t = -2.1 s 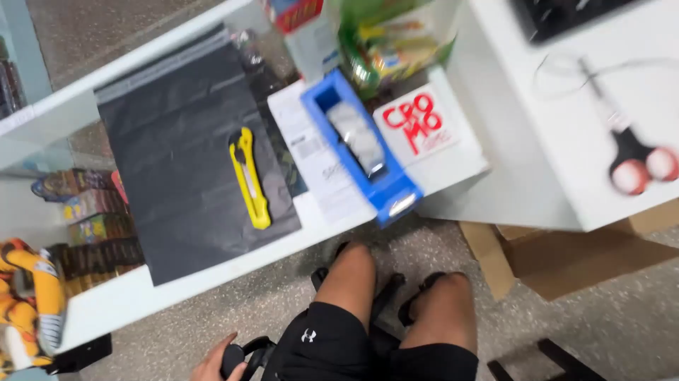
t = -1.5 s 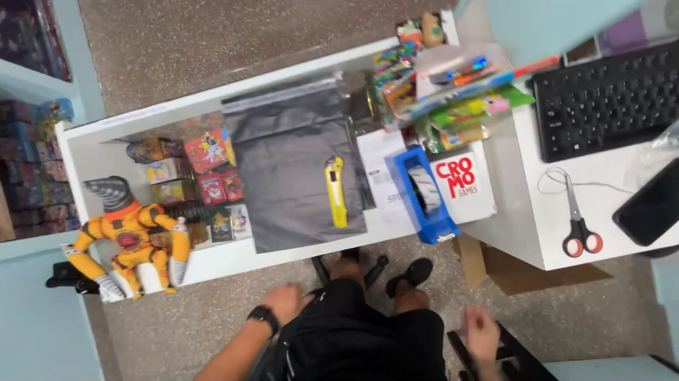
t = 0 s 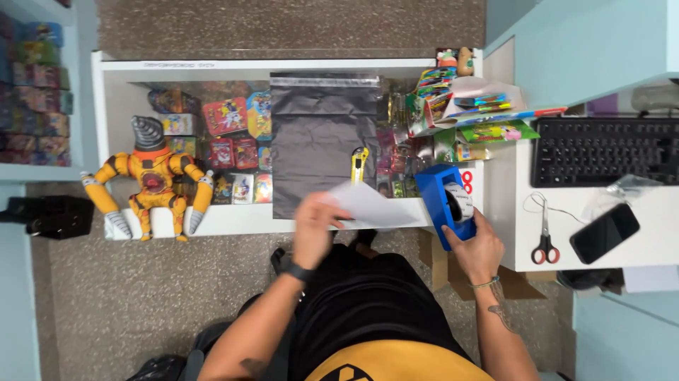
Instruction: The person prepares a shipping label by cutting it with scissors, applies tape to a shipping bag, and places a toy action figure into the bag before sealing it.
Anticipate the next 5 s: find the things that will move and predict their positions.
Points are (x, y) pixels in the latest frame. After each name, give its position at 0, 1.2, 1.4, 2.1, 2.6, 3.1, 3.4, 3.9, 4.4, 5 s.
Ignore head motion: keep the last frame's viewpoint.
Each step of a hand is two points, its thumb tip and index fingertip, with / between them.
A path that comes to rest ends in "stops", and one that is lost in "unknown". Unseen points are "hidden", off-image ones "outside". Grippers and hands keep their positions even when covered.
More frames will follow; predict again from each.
white shipping label: (366, 206) (302, 243) (295, 244) (350, 238) (428, 242) (492, 310) (528, 298) (561, 317) (570, 322) (573, 324)
black and red scissors: (545, 237) (545, 237) (545, 237) (545, 237) (546, 246) (580, 324) (581, 368) (572, 360) (586, 362) (587, 362)
blue tape dispenser: (448, 205) (434, 198) stops
left hand: (332, 205)/(336, 200) (282, 237)/(292, 224) (282, 241)/(290, 234) (319, 223)/(325, 226) (409, 233)/(399, 240) (491, 291)/(489, 289) (526, 280)/(522, 278) (563, 293)/(560, 293) (572, 299)/(569, 300) (573, 300)/(572, 301)
right hand: (445, 227)/(472, 208) (331, 221)/(338, 208) (328, 231)/(330, 214) (417, 256)/(423, 246) (550, 261)/(560, 261) (582, 340)/(583, 334) (581, 370)/(569, 371) (578, 371)/(558, 371) (595, 374)/(570, 373) (596, 375)/(571, 374)

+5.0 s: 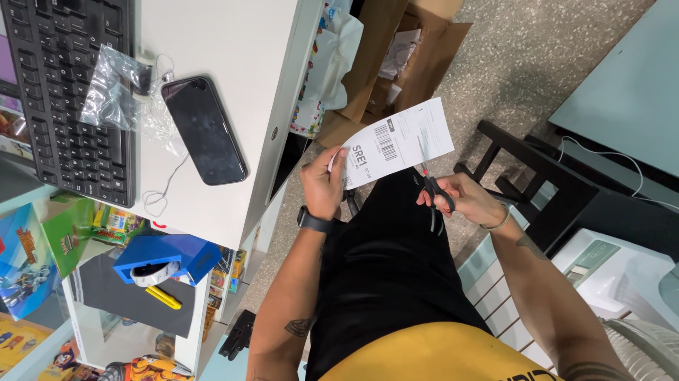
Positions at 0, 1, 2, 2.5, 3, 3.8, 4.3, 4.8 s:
white shipping label: (396, 143) (397, 143) (392, 142) (394, 150) (382, 156) (343, 154) (324, 208) (270, 305)
black and red scissors: (429, 179) (428, 179) (426, 176) (425, 174) (422, 169) (400, 125) (402, 120) (334, 196)
left hand: (342, 152)/(348, 148) (344, 151)/(349, 148) (342, 149)/(348, 147) (349, 152)/(355, 152) (354, 152)/(358, 152) (320, 159)/(320, 160) (306, 216)/(310, 206) (277, 271)/(280, 262)
right hand: (430, 200)/(428, 208) (430, 201)/(428, 208) (423, 198)/(427, 205) (420, 196)/(426, 204) (412, 181)/(419, 191) (394, 139)/(400, 142) (403, 132)/(408, 131) (350, 194)/(350, 187)

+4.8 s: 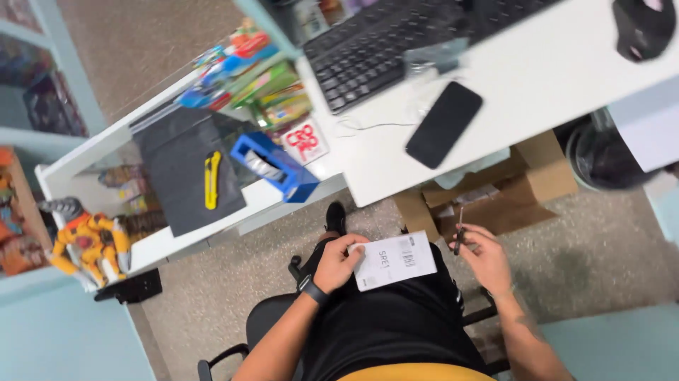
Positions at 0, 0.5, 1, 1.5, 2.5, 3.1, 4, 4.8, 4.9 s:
white shipping label: (394, 260) (232, 225) (183, 193) (200, 189) stops
black and red scissors: (459, 232) (401, 159) (379, 143) (385, 154) stops
left hand: (361, 246)/(370, 243) (211, 240)/(212, 238) (173, 216)/(177, 215) (182, 215)/(176, 208) (197, 213)/(179, 183) (184, 210)/(166, 183) (286, 207)/(274, 197) (294, 201)/(281, 194) (296, 202)/(282, 194)
right hand: (452, 243)/(454, 237) (401, 175)/(418, 165) (354, 162)/(372, 160) (205, 183)/(214, 166) (232, 187)/(218, 174) (229, 194)/(221, 179) (284, 183)/(291, 168) (303, 195)/(304, 193) (302, 194)/(303, 194)

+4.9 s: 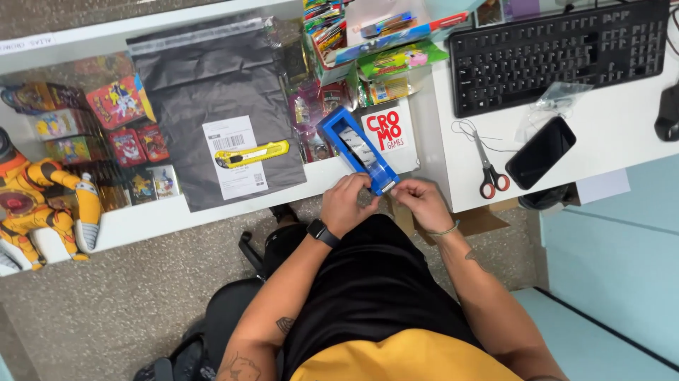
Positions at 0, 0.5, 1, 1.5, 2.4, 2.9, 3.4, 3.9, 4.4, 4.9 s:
blue tape dispenser: (358, 150) (356, 154) (340, 145) (336, 136) stops
strip of clear tape: hidden (387, 198) (369, 204) (345, 172) (311, 219) (266, 234) (243, 229) (243, 194) (247, 195) (249, 193)
left hand: (377, 198)/(368, 188) (376, 197)/(370, 188) (338, 194)/(334, 192) (324, 193)/(316, 189) (318, 228)/(320, 213) (262, 237)/(265, 231) (226, 229)/(223, 223) (226, 200)/(221, 193) (234, 194)/(231, 196) (236, 195)/(225, 195)
right hand: (390, 192)/(389, 191) (395, 201)/(392, 204) (382, 213)/(380, 212) (365, 165)/(361, 169) (322, 232)/(318, 234) (268, 239)/(266, 236) (255, 226)/(253, 223) (258, 192)/(263, 192) (256, 189)/(264, 189) (260, 188)/(268, 188)

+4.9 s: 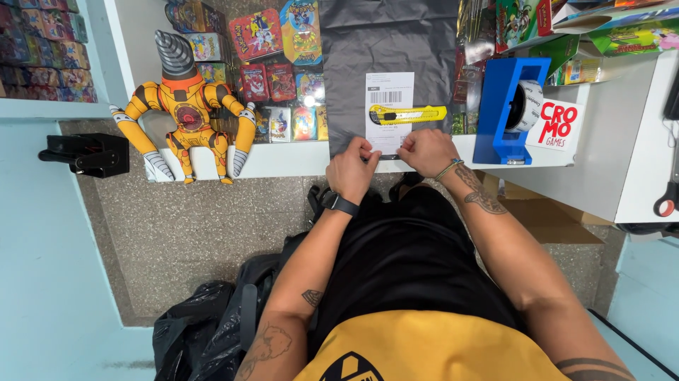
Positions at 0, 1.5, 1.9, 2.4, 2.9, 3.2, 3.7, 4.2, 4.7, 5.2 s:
strip of clear tape: hidden hidden hidden hidden hidden hidden (492, 173) (440, 167) (406, 144) (401, 105)
left hand: (378, 155)/(368, 153) (487, 175)/(487, 156) (487, 167)/(485, 152) (490, 170)/(487, 155) (492, 170)/(489, 156) (491, 170)/(489, 156) (488, 170)/(488, 156) (434, 170)/(439, 157) (400, 145)/(402, 138) (382, 102)/(381, 98)
right hand: (399, 153)/(405, 154) (512, 137)/(519, 139) (504, 168)/(509, 168) (509, 179)/(510, 171) (507, 171)/(505, 170) (503, 170)/(500, 171) (485, 181)/(480, 187) (436, 180)/(438, 172) (410, 157)/(410, 147) (417, 110)/(417, 99)

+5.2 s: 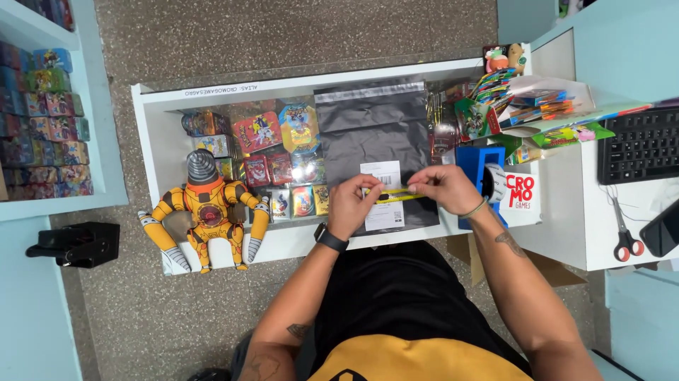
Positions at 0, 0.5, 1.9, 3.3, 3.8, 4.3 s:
yellow utility knife: (397, 195) (397, 195) (397, 195) (397, 195) (398, 192) (324, 156)
strip of clear tape: (396, 189) (381, 158) stops
left hand: (380, 188)/(379, 185) (360, 169)/(359, 166) (364, 163)/(356, 156) (375, 183)/(367, 154) (384, 210)/(380, 181) (326, 182)/(306, 164)
right hand: (409, 191)/(407, 182) (399, 155)/(398, 145) (396, 159)/(398, 148) (390, 176)/(387, 157) (426, 181)/(427, 168) (420, 237)/(423, 222)

